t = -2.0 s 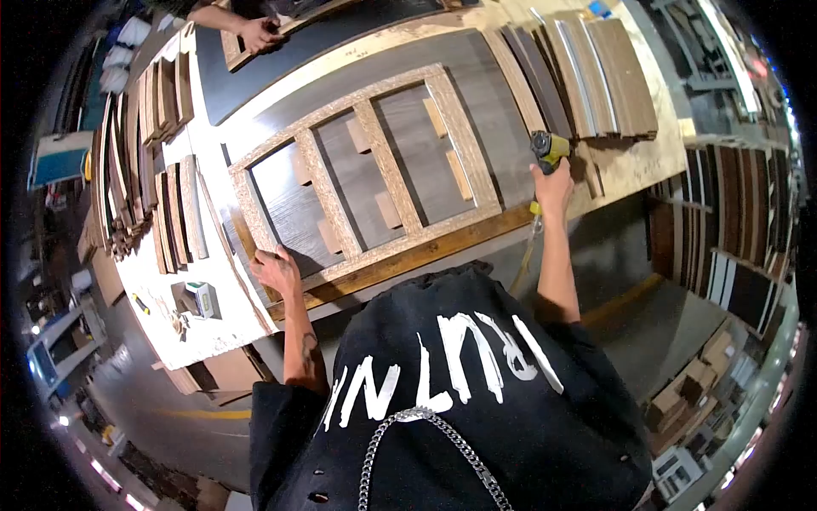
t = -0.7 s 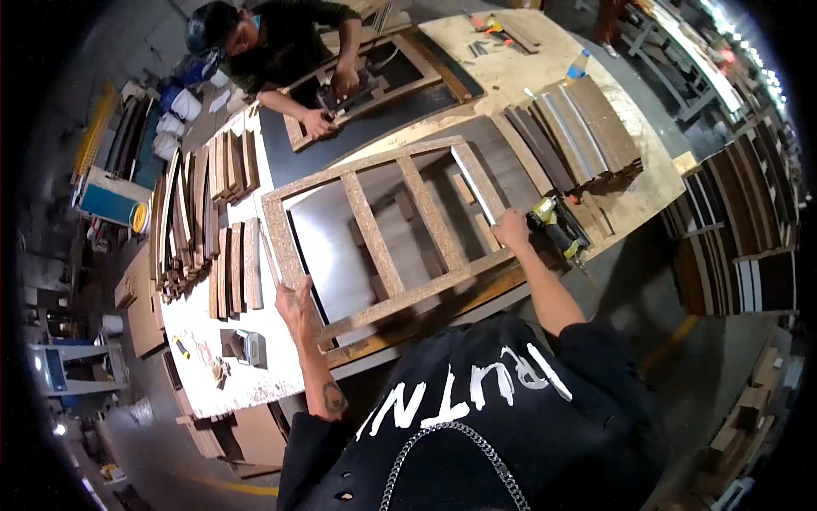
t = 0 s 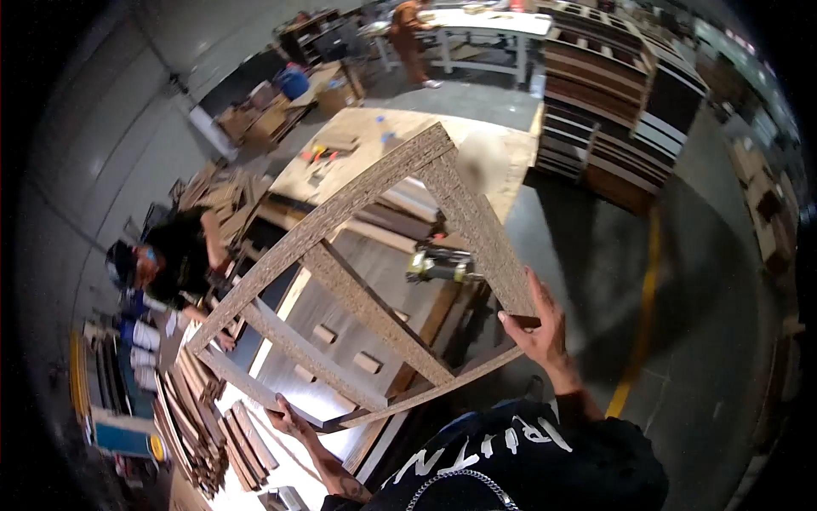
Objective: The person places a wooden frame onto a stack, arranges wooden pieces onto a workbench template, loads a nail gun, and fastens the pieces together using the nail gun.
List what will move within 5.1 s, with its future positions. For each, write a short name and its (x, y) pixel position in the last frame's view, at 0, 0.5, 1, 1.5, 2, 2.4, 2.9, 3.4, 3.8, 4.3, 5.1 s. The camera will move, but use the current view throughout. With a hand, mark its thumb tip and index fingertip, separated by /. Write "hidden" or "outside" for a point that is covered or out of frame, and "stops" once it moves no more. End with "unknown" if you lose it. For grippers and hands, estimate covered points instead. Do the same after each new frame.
wooden frame with two crossbars: (364, 294) (622, 263) (677, 237) (647, 121) (566, 67) (509, 85) (533, 59) (578, 28) (596, 53) (594, 38) (592, 43)
left hand: (277, 395)/(275, 396) (477, 310)/(461, 304) (552, 244)/(546, 241) (637, 66)/(616, 72) (614, 80)/(606, 79) (570, 111)/(564, 115) (520, 87)/(516, 94) (528, 18)/(525, 24) (538, 23)/(536, 24) (529, 29)/(538, 34) (536, 44)/(530, 46)
right hand: (505, 314)/(530, 266) (700, 323)/(713, 304) (744, 289)/(747, 284) (681, 193)/(683, 204) (606, 139)/(597, 144) (593, 117)/(586, 129) (603, 43)/(582, 39) (621, 43)/(626, 47) (637, 69)/(636, 77) (634, 65)/(648, 67) (630, 64)/(642, 66)

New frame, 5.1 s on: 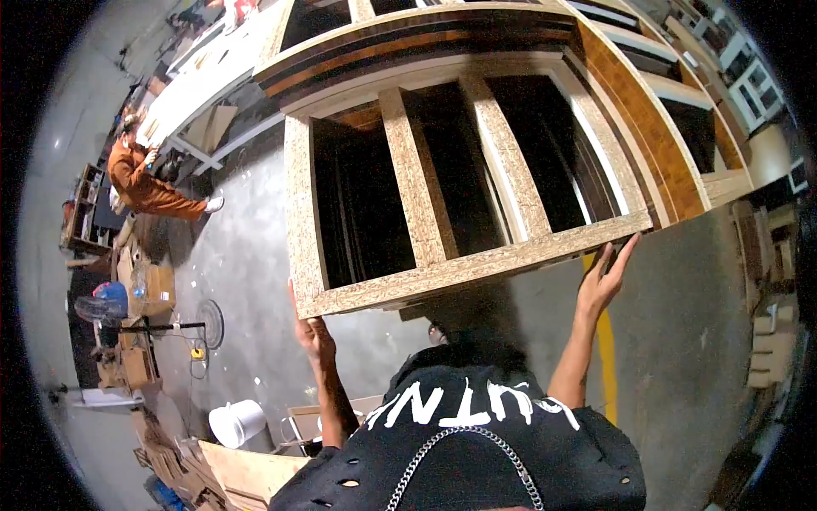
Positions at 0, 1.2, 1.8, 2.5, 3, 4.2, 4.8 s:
wooden frame with two crossbars: (460, 179) (491, 174) (483, 172) (460, 178) (455, 171) (454, 174) (415, 176)
bundle of wooden frames: (460, 185) (460, 185) (460, 185) (458, 184) (457, 175) (448, 189) (414, 198)
left hand: (309, 323)/(295, 290) (384, 136)/(372, 151) (376, 138)/(392, 147) (395, 132)/(389, 143) (397, 140)/(408, 151) (384, 148)/(394, 163) (334, 201)/(359, 208)
right hand: (608, 245)/(639, 233) (597, 246)/(623, 236) (587, 249)/(618, 236) (638, 239)/(645, 209) (498, 135)/(489, 156) (475, 145)/(466, 168) (434, 141)/(450, 182)

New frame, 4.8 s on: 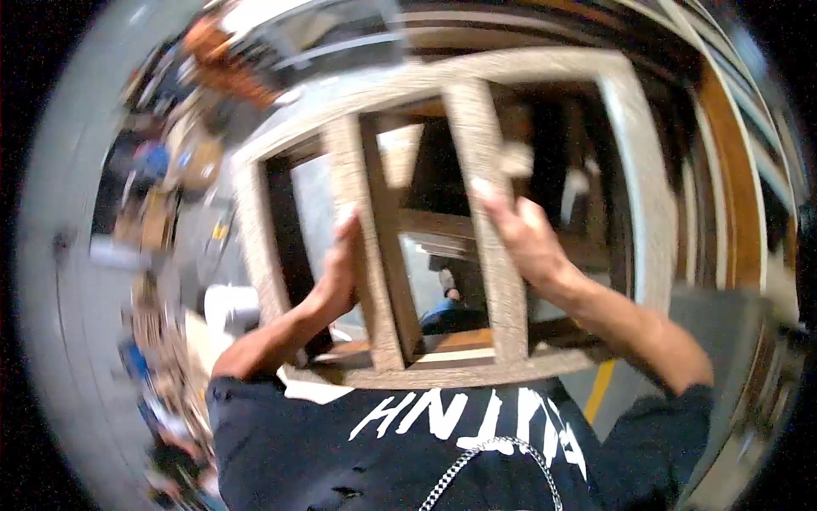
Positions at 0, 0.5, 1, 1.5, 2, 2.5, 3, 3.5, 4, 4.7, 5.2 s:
wooden frame with two crossbars: (440, 224) (368, 254) (342, 440) (349, 449) (348, 447) (343, 430) (323, 380) outside stops
bundle of wooden frames: (440, 230) (360, 275) (352, 413) (361, 429) (357, 434) (353, 421) (333, 379) outside stops
wooden frame with two crossbars: hidden hidden hidden hidden hidden hidden (506, 31) (506, 31) (516, 20) outside outside
left hand: (343, 209)/(380, 212) (309, 259)/(338, 237) (357, 405)/(361, 384) (395, 419)/(405, 405) (390, 422)/(398, 410) (385, 420)/(407, 411) (375, 423)/(388, 408) (296, 268)/(287, 272) (399, 1)/(379, 2) (114, 122)/(129, 85) (246, 20)/(266, 14)
right hand: (482, 190)/(487, 232) (387, 141)/(402, 141) (336, 303)/(361, 279) (348, 380)/(363, 369) (344, 380)/(356, 375) (250, 389)/(270, 394) (375, 208)/(370, 195) (545, 10)/outside (554, 12)/(574, 13) unknown

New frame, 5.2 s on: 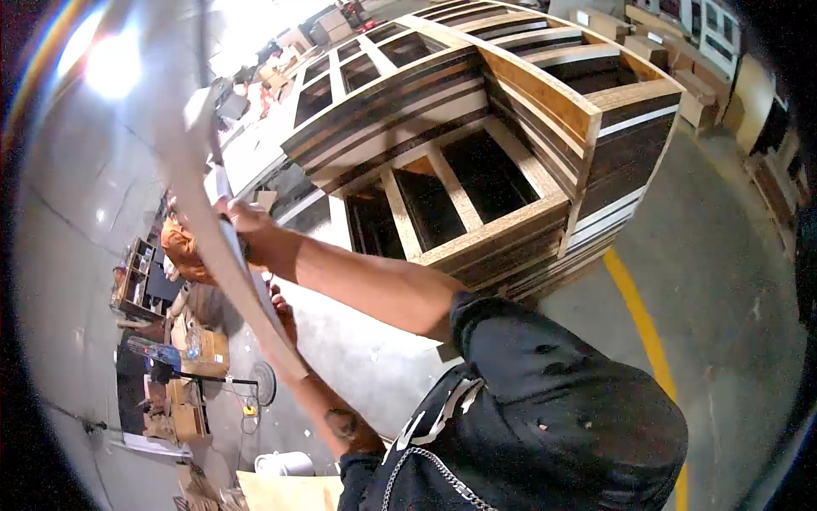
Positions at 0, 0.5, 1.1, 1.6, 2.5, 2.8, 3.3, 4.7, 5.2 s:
wooden frame with two crossbars: (296, 360) (296, 360) (296, 360) (296, 360) (296, 360) (296, 360) outside outside outside
bundle of wooden frames: (299, 348) (299, 348) (299, 348) (299, 348) (299, 348) (299, 348) outside outside (422, 505)
wooden frame with two crossbars: (223, 230) (344, 202) (419, 204) (426, 195) (373, 287) stops
left hand: (244, 294)/(256, 288) (306, 310)/(318, 302) (321, 272)/(317, 266) (349, 254)/(332, 254) outside outside outside outside outside
right hand: (219, 204)/(213, 214) (369, 160)/(361, 157) (563, 218)/(567, 216) (548, 236)/(571, 227) (426, 376)/(429, 368) (349, 485)/(347, 471) (364, 489)/(370, 474) (342, 477)/(351, 459) (338, 457)/(343, 435)

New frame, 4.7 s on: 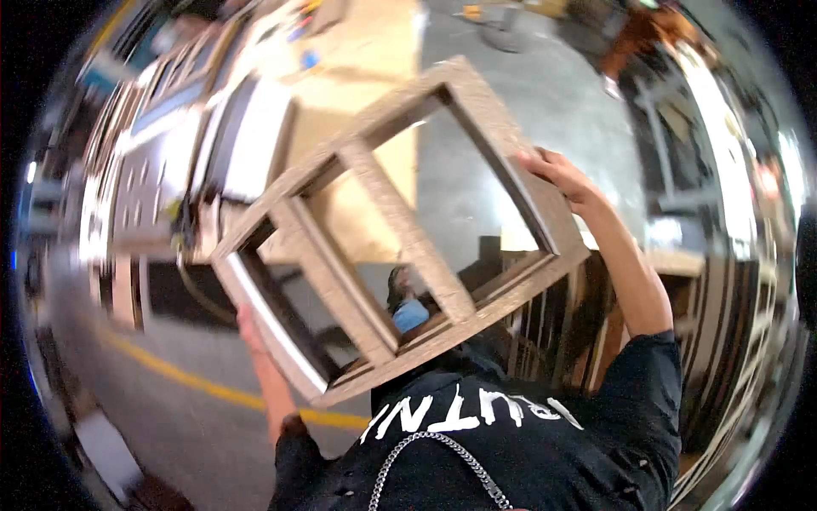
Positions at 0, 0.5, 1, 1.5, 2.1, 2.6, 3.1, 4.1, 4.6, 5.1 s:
wooden frame with two crossbars: (389, 230) (424, 233) (650, 261) (671, 348) (652, 346) (644, 351) (583, 288) (661, 337) (667, 321) (668, 324)
bundle of wooden frames: (389, 235) (437, 233) (640, 262) (649, 333) (640, 336) (635, 341) (578, 283) (657, 335) (662, 322) (687, 327)
left hand: (242, 304)/(259, 290) (244, 284)/(257, 268) outside (695, 147)/(691, 153) (678, 148)/(673, 150) (673, 145)/(667, 147) (678, 144)/(671, 146) (695, 167)/(692, 174) (712, 177)/(709, 181) (607, 111)/(601, 135)
right hand: (521, 156)/(516, 164) (554, 171)/(555, 173) (729, 397)/(713, 372) (656, 473)/(650, 459) (642, 477)/(635, 464) (642, 476)/(635, 463) (641, 485)/(633, 474) (579, 505)/(571, 490) (586, 499)/(575, 488) (582, 484)/(572, 494)

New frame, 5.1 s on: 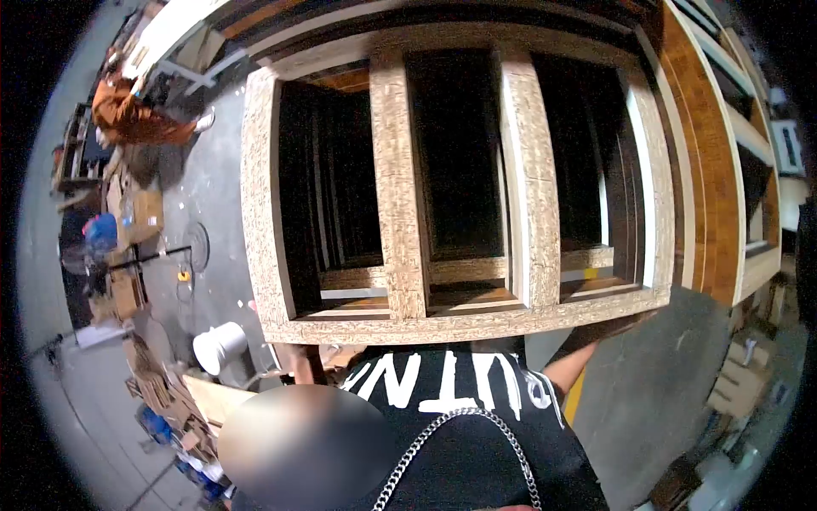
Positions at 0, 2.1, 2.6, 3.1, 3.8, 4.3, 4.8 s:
wooden frame with two crossbars: (460, 185) (502, 185) (502, 185) hidden hidden hidden hidden
bundle of wooden frames: (460, 192) (489, 204) (489, 204) hidden hidden hidden hidden
left hand: (240, 299)/(262, 267) (332, 277)/(323, 272) (420, 231)/(396, 244) (563, 340)/(556, 337) (600, 460)/(599, 455) (542, 495)/(544, 490) outside
right hand: (636, 315)/(654, 293) (559, 291)/(564, 284) (525, 415)/(518, 416) (523, 410)/(519, 408) (509, 457)/(507, 450) outside/(463, 507) outside

